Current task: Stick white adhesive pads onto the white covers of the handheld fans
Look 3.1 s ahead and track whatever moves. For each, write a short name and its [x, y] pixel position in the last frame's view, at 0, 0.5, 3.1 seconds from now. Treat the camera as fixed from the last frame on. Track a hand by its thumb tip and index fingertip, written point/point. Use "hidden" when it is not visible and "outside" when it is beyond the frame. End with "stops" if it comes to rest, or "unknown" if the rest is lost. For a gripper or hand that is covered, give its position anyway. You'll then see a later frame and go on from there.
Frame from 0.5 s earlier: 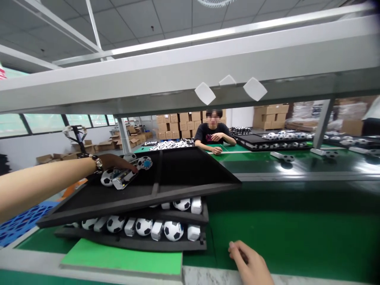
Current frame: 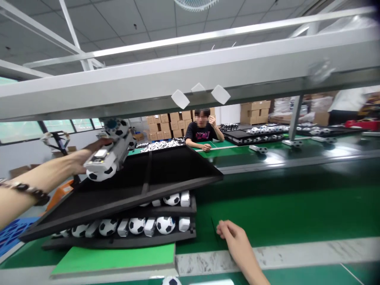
right hand: [216, 216]/[217, 230] [278, 188]/[262, 195] outside/[174, 281]

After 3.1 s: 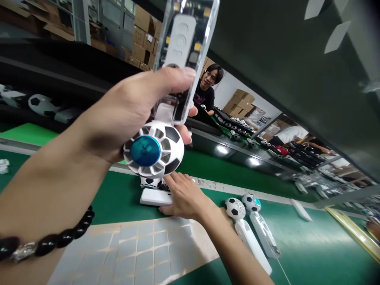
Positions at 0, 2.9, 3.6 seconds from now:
soccer-ball handheld fan: [169, 99] [196, 144] [202, 162]
soccer-ball handheld fan: [161, 197] [176, 197] [176, 197]
left hand: [186, 73]/[192, 91] [218, 161]/[208, 139] [211, 161]/[210, 154]

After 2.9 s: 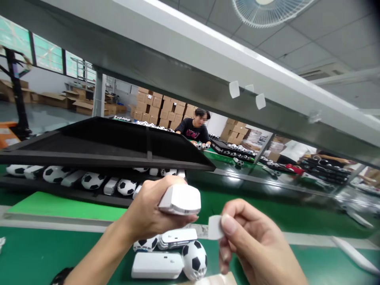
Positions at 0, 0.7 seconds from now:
soccer-ball handheld fan: [177, 199] [185, 217]
left hand: [197, 215]/[187, 192] [194, 214]/[192, 207]

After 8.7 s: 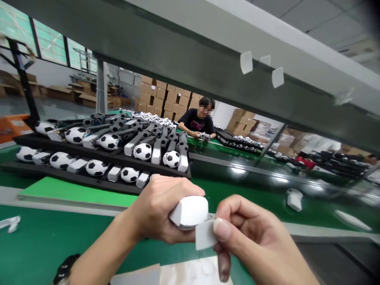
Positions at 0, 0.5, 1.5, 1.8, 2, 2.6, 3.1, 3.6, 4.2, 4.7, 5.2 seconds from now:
soccer-ball handheld fan: [187, 212] [190, 214] [183, 213] [189, 214] [181, 206] [184, 207] [188, 212] [191, 208] [187, 208] [187, 204] [193, 220]
white adhesive pad: hidden [202, 218] [186, 217] [192, 221] [184, 211] [188, 212] [197, 214] [206, 201] [215, 188] [234, 217] [203, 223]
left hand: [208, 221]/[201, 201] [214, 226]/[204, 204] [204, 226]/[204, 187] [210, 234]/[213, 177] [193, 216]/[205, 169] [205, 228]/[207, 170] [203, 225]/[212, 176] [201, 216]/[209, 182] [201, 242]/[206, 202] [202, 218]/[203, 194] [217, 233]/[211, 209]

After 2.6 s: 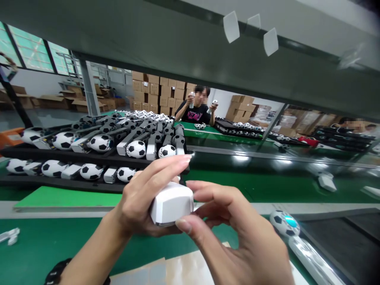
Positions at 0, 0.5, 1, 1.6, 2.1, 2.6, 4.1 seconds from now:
soccer-ball handheld fan: [171, 203] [176, 209] [184, 203] [178, 204] [179, 199] [184, 216] [185, 220]
white adhesive pad: [176, 209] [186, 210] [197, 193] [208, 178] [226, 209] [193, 218] hidden
left hand: [197, 224]/[193, 160] [196, 220]/[200, 166] [196, 209]/[201, 173] [194, 239]/[200, 195] [197, 212]/[195, 187] [211, 227]/[204, 202] [215, 239]/[206, 205]
right hand: [184, 215]/[190, 209] [185, 213]/[180, 192] unknown

